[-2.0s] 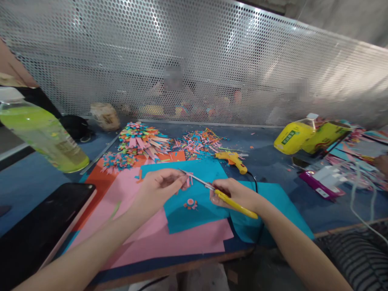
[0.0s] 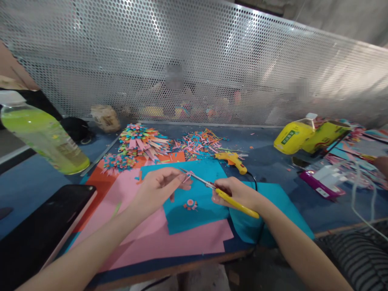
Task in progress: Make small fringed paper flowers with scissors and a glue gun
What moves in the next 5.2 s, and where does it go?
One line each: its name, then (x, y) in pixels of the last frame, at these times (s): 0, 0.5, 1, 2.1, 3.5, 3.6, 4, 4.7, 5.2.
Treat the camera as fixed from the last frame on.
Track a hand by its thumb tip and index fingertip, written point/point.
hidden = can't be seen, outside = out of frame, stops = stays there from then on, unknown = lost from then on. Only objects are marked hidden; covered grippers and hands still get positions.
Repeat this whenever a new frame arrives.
left hand: (186, 175)/(186, 179) (185, 174)/(186, 176) (186, 176)/(186, 179) (183, 173)/(182, 175) (184, 172)/(183, 174) (185, 171)/(183, 174) (188, 173)/(179, 166) stops
right hand: (211, 202)/(218, 200) (211, 200)/(220, 200) (211, 199)/(221, 199) (211, 200)/(225, 200) (212, 200)/(226, 200) (212, 200)/(226, 199) (212, 198)/(224, 198) (210, 199)/(223, 198) (210, 199)/(219, 200)

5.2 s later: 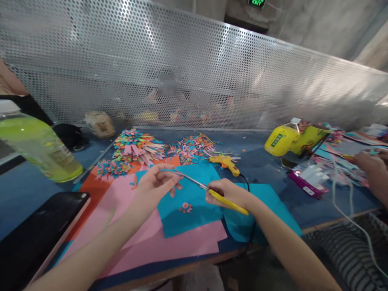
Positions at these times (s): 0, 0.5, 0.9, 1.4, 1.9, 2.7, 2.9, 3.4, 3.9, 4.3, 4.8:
scissors with yellow and red handles: (213, 193) (213, 195) (214, 194) (216, 195) (214, 198) (215, 201) stops
small pink fringed paper piece: (181, 176) (181, 179) (181, 179) (181, 181) (181, 185) stops
left hand: (180, 176)/(173, 172) (181, 179)/(176, 170) (180, 178)/(177, 171) (178, 185)/(175, 158) (179, 184)/(175, 165) (179, 187)/(176, 165) (180, 188)/(176, 162) (179, 188)/(179, 163) (179, 188)/(177, 162) (178, 189)/(177, 160) (179, 189)/(178, 164)
right hand: (204, 200)/(213, 201) (205, 202)/(211, 200) (205, 202)/(213, 201) (208, 203)/(211, 210) (209, 207)/(213, 212) (209, 211)/(210, 215) (209, 211)/(210, 214) (209, 212)/(211, 216) (208, 213)/(212, 216) (209, 214)/(212, 216) (208, 211)/(218, 212)

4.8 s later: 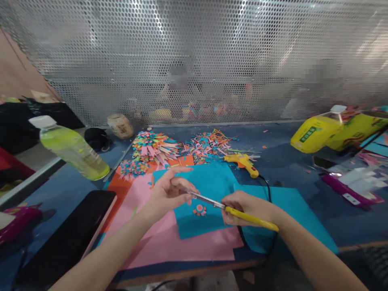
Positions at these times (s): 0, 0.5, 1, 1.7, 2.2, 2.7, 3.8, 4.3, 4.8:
scissors with yellow and red handles: (230, 210) (229, 209) (228, 208) (227, 200) (225, 189) hidden (212, 186) (216, 183) (213, 189)
small pink fringed paper piece: (192, 196) (192, 194) (192, 193) (188, 181) (190, 182) (200, 190) (201, 188) (204, 189) (204, 193)
left hand: (191, 198)/(190, 171) (192, 197)/(189, 171) (191, 193)/(189, 168) (187, 178)/(183, 165) (190, 179)/(186, 171) (199, 187)/(197, 178) (198, 186)/(196, 179) (199, 189)/(198, 177) (200, 192)/(198, 179)
right hand: (222, 220)/(233, 220) (222, 220)/(234, 220) (220, 220)/(232, 218) (220, 207)/(229, 214) (217, 199)/(229, 195) unknown

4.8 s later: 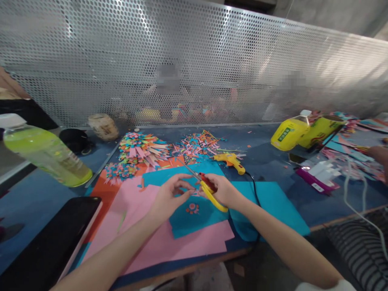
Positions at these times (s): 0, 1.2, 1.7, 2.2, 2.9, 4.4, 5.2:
small pink fringed paper piece: (197, 191) (186, 182) (190, 185) (192, 186) (194, 188) (195, 197) (188, 201)
small pink, orange and blue paper flower: (193, 209) (193, 209) (193, 209) (193, 209) (193, 207) (191, 199) (188, 185)
left hand: (193, 190)/(191, 178) (186, 180)/(181, 174) (190, 184)/(187, 179) (192, 187)/(189, 182) (192, 208)/(188, 182) (194, 197)/(189, 177) (188, 186)/(186, 182)
right hand: (199, 194)/(199, 187) (207, 185)/(211, 179) (194, 187)/(193, 186) (194, 187)/(194, 188) (195, 188)/(194, 188) (198, 199)/(197, 200) (224, 163)/(235, 159)

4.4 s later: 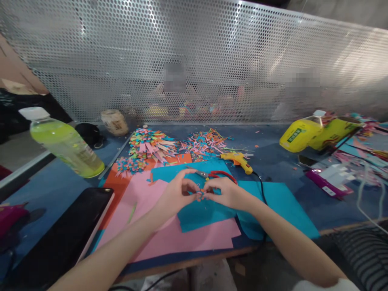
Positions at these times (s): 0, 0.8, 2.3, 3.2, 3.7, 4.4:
small pink, orange and blue paper flower: (199, 196) (197, 181) stops
yellow glue gun: (238, 160) (236, 158) (229, 164) stops
left hand: (203, 193)/(197, 174) (196, 182)/(195, 179) (189, 190)/(194, 190) stops
right hand: (206, 195)/(205, 197) (231, 162)/(242, 159) (234, 172)/(238, 164) stops

